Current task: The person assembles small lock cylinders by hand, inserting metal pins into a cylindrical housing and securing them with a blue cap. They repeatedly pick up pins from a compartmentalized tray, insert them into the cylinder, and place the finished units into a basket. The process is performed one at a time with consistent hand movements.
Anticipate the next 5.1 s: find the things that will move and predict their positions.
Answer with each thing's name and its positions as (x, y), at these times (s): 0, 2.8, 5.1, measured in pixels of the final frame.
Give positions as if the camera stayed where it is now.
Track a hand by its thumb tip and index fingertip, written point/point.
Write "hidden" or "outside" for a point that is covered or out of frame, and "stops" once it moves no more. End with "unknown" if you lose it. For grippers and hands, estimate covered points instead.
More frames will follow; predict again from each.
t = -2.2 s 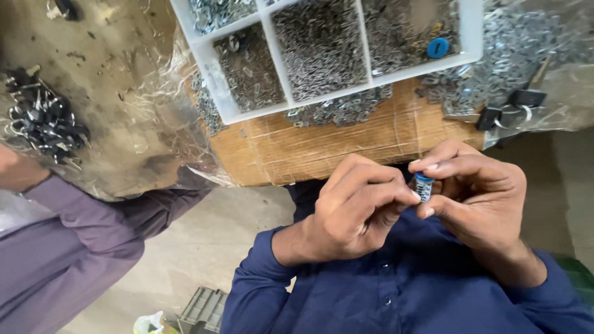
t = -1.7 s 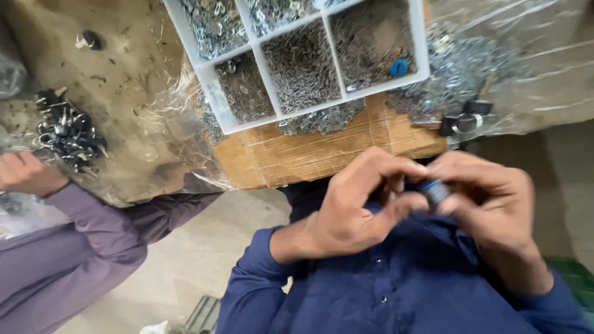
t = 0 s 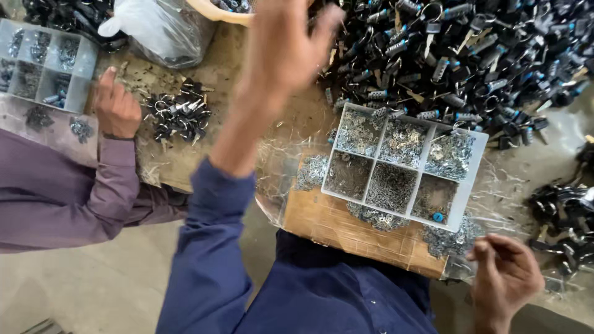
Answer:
beige plastic basket: (227, 7) (227, 7) (249, 78)
handful of blue-capped lock cylinders: hidden (313, 108) (344, 168)
right hand: (478, 241)/(485, 240) (394, 139)/(369, 124) (265, 151)/(283, 104)

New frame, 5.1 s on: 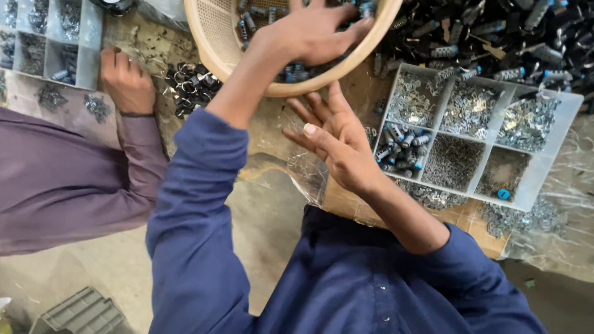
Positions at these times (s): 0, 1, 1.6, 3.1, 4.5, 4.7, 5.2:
beige plastic basket: (288, 32) (294, 53) stops
handful of blue-capped lock cylinders: hidden (325, 12) (497, 146) (505, 177) stops
handful of blue-capped lock cylinders: hidden hidden hidden hidden hidden (506, 165) (559, 191)
left hand: (373, 23)/outside (345, 13)/(332, 7) (523, 151)/(530, 127) (353, 52)/(318, 50) unknown
right hand: (311, 130)/(330, 67) (362, 101)/(348, 72) (570, 210)/(518, 164) outside (588, 232)/(561, 219) outside/(592, 204) outside

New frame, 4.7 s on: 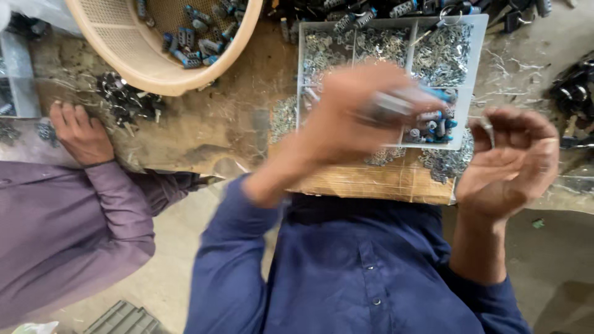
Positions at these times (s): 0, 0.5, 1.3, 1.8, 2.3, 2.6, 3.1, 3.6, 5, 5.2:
handful of blue-capped lock cylinders: (399, 104) (486, 117) (335, 76) (286, 108) (323, 108) (320, 118) (319, 97) stops
left hand: (401, 114)/(408, 93) (485, 131)/(495, 113) (313, 61)/(338, 74) (294, 99)/(316, 108) (342, 104)/(335, 99) (335, 114)/(332, 106) (328, 110)/(321, 81) (334, 111)/(333, 87) (429, 142)/(440, 99) (417, 143)/(433, 120)
right hand: (548, 147)/(516, 124) (575, 130)/(518, 88) (426, 129)/(443, 70) (471, 124)/(458, 101) (395, 114)/(420, 81) (413, 108)/(427, 89) (412, 120)/(434, 95) (386, 145)/(438, 86) (484, 117)/(499, 93) (474, 118)/(492, 96)

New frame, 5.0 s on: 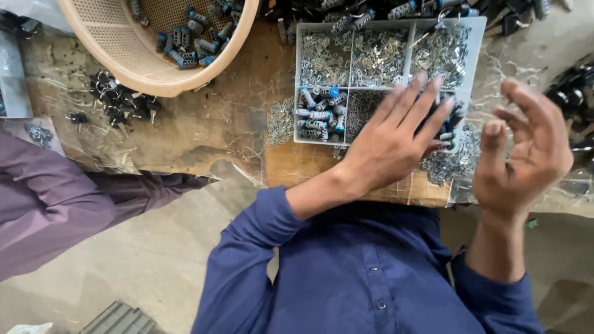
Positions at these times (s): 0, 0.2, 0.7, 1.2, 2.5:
blue-capped lock cylinder: hidden hidden hidden (380, 116) (402, 117)
left hand: (437, 142)/(447, 99) (424, 143)/(441, 120) (411, 132)/(433, 114) (332, 127)/(343, 112) (346, 125)/(350, 104)
right hand: (495, 117)/(509, 92) (485, 118)/(503, 95) (483, 123)/(482, 81) (381, 133)/(439, 73) (401, 124)/(405, 107)

